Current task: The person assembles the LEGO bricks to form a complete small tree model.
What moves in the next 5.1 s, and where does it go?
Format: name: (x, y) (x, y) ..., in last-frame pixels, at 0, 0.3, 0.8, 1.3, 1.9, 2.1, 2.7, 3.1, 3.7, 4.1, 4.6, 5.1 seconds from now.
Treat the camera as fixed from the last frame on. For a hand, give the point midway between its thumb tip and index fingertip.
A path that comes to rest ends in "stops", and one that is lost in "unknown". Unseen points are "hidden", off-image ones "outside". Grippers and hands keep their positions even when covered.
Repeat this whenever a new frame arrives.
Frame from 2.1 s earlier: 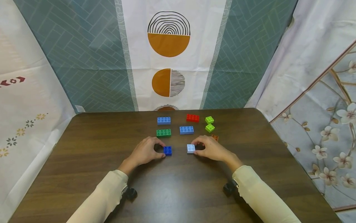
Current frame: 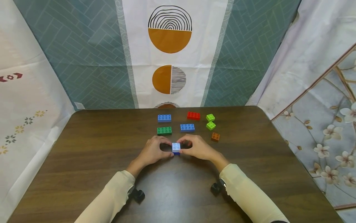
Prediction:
orange square LEGO brick: (216, 137) (216, 137) (216, 137) (216, 137) (216, 137) (216, 137) (216, 137) (216, 137) (216, 137) (215, 137) (215, 137) (208, 135)
right hand: (176, 148) (176, 148) (176, 148) (176, 148) (176, 149) (176, 149) (189, 138) (205, 130) (216, 134) (216, 137) (216, 138) (208, 136)

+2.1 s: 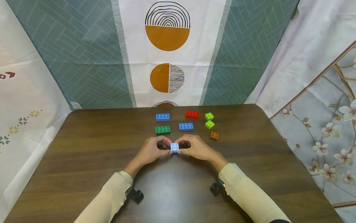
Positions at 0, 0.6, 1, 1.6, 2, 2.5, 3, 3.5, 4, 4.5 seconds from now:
orange square LEGO brick: (214, 136) (214, 136) (214, 136) (214, 136) (214, 136) (214, 136) (207, 134) (189, 139) (178, 142) (176, 145)
right hand: (175, 149) (188, 137) (204, 130) (215, 133) (215, 136) (215, 137) (207, 135) (189, 139) (178, 143) (175, 145)

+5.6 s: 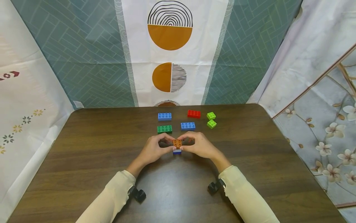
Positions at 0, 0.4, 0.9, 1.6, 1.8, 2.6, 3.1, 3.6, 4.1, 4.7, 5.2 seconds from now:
dark green long LEGO brick: (165, 129) (165, 129) (165, 129) (165, 129) (165, 129) (165, 128) (166, 129) (163, 131) (168, 137) (169, 142) (169, 141)
left hand: (173, 145) (173, 145) (173, 145) (172, 137) (169, 130) (167, 128) (168, 130) (166, 131) (171, 138) (172, 143) (173, 142)

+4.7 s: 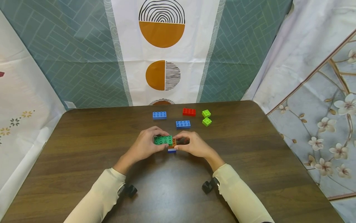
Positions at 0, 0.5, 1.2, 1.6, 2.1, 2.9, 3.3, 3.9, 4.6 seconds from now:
right hand: (172, 144) (172, 144) (171, 144) (172, 144) (172, 144) (172, 144) (171, 144) (173, 141) (182, 119)

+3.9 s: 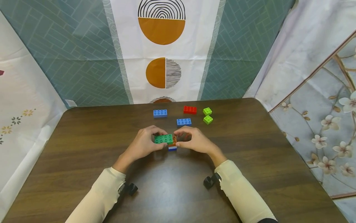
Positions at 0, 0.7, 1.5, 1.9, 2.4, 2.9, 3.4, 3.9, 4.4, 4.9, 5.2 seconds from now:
light blue long LEGO brick: (184, 122) (184, 122) (183, 123) (185, 123) (185, 126) (183, 135) stops
right hand: (174, 139) (183, 118) (181, 123) (182, 123) (181, 127) (179, 136) (176, 138) (175, 138) stops

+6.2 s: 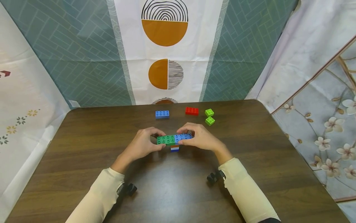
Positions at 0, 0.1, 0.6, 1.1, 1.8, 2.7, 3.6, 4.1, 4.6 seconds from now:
red long LEGO brick: (192, 111) (192, 111) (192, 111) (192, 111) (190, 111) (187, 109) (181, 120) (174, 132) (172, 136)
right hand: (177, 137) (179, 132) (190, 109) (192, 107) (191, 111) (189, 109) (183, 120) (176, 133) (173, 137)

